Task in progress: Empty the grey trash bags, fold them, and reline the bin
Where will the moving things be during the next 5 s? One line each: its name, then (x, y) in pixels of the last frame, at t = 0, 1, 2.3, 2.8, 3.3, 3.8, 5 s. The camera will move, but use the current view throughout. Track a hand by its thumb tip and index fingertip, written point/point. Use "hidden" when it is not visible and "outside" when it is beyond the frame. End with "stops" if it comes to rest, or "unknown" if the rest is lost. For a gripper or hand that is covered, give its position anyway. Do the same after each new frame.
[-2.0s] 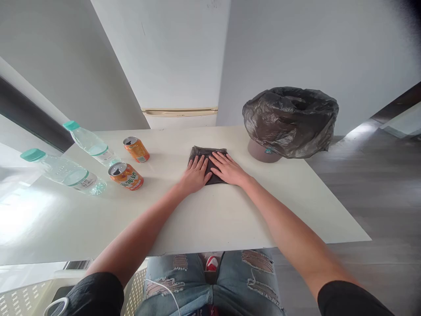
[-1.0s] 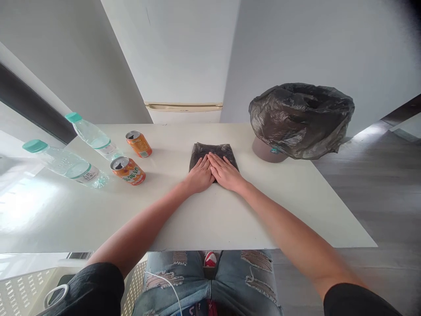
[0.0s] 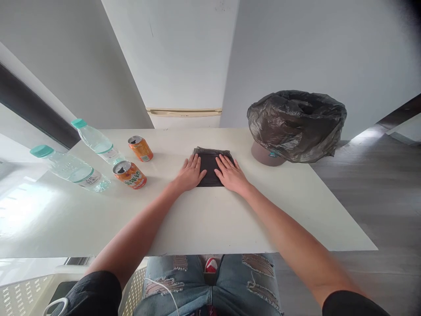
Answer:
left hand: (206, 171)/(202, 158) (199, 159)/(199, 151) (212, 174)/(209, 158) (207, 186)/(208, 185) (211, 188)/(212, 180) (212, 187)/(215, 178) (199, 161)/(197, 157)
right hand: (215, 169)/(216, 158) (212, 184)/(209, 182) (228, 162)/(222, 153) (226, 190)/(224, 179) (227, 175)/(231, 174) (230, 175)/(230, 176) (231, 159)/(233, 162)

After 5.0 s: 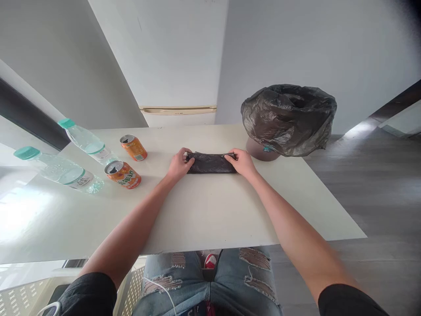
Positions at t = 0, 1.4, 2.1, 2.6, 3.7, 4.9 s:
left hand: (194, 159)/(192, 155) (192, 155)/(195, 154) (210, 168)/(211, 156) (210, 168)/(212, 156) (209, 168)/(206, 155) (192, 156)/(193, 149)
right hand: (225, 156)/(228, 159) (228, 157)/(226, 159) (212, 164)/(210, 153) (212, 165)/(210, 154) (212, 165)/(210, 155) (217, 167)/(219, 167)

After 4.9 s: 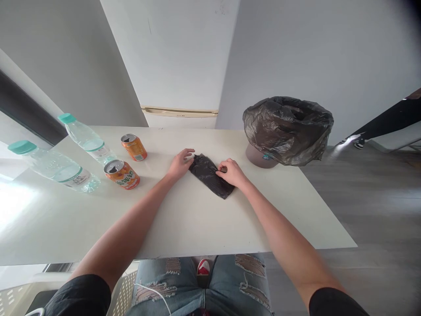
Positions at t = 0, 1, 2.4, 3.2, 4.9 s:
folded dark grey trash bag: (211, 176) (212, 168) (215, 168) (209, 167) (295, 208)
left hand: (193, 159)/(195, 152) (208, 165)/(206, 155) (211, 167)/(210, 162) (207, 170)/(208, 166) (202, 164)/(198, 167)
right hand: (217, 171)/(219, 172) (218, 164)/(218, 156) (222, 157)/(223, 159) (216, 173)/(215, 166) unknown

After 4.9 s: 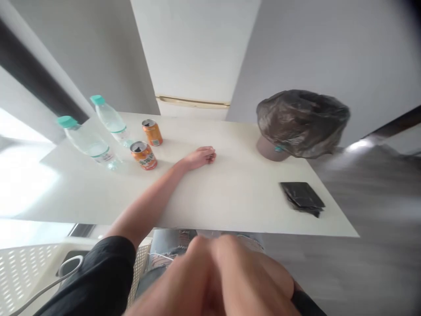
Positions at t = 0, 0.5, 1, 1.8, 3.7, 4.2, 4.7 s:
left hand: (216, 150)/(211, 154) (216, 150)/(212, 154) (215, 151)/(211, 157) (221, 158)/(214, 164) unknown

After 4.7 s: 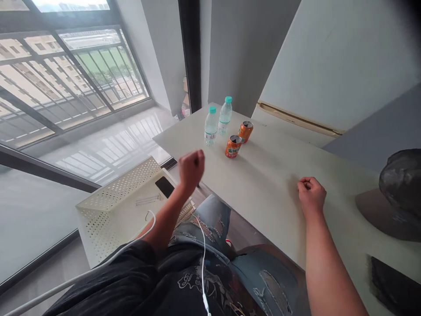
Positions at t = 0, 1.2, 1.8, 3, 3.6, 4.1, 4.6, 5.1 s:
small bin lined with a grey bag: (398, 197) outside (412, 186) (304, 140) stops
clear plastic bottle with teal cap: (210, 127) (210, 127) (210, 127) (210, 128) (357, 113) (314, 133) hidden hidden
left hand: (198, 151)/(196, 166) (248, 185)/(245, 192) (248, 183)/(244, 190) (248, 194)/(248, 197) stops
right hand: (299, 183)/(300, 183) outside outside (206, 112)/(206, 109) (401, 76)/(395, 73) (316, 122)/(309, 120) (230, 147)/(231, 136) (224, 101)/(223, 94)

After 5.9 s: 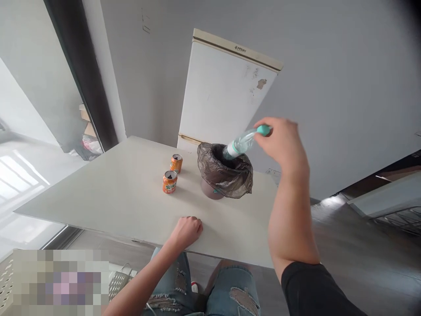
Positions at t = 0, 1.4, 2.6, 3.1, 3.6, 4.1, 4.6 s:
clear plastic bottle with teal cap: (243, 143) hidden (217, 158) stops
orange soda can: (170, 183) (211, 147) hidden hidden hidden hidden hidden
orange soda can: (176, 163) (176, 163) (174, 168) (230, 142) (237, 161) (228, 163) (228, 163)
left hand: (197, 224)/(196, 231) (198, 224)/(196, 232) (197, 226)/(196, 232) (197, 224)/(195, 232) (196, 222)/(193, 231) (201, 208)/(193, 220) (201, 143)/(198, 154)
right hand: (257, 133)/(251, 128) (214, 153)/(208, 143) (174, 164)/(172, 158) (238, 145)/(248, 132) (243, 154)/(245, 150) (256, 167)/(253, 160) (258, 177)/(254, 172)

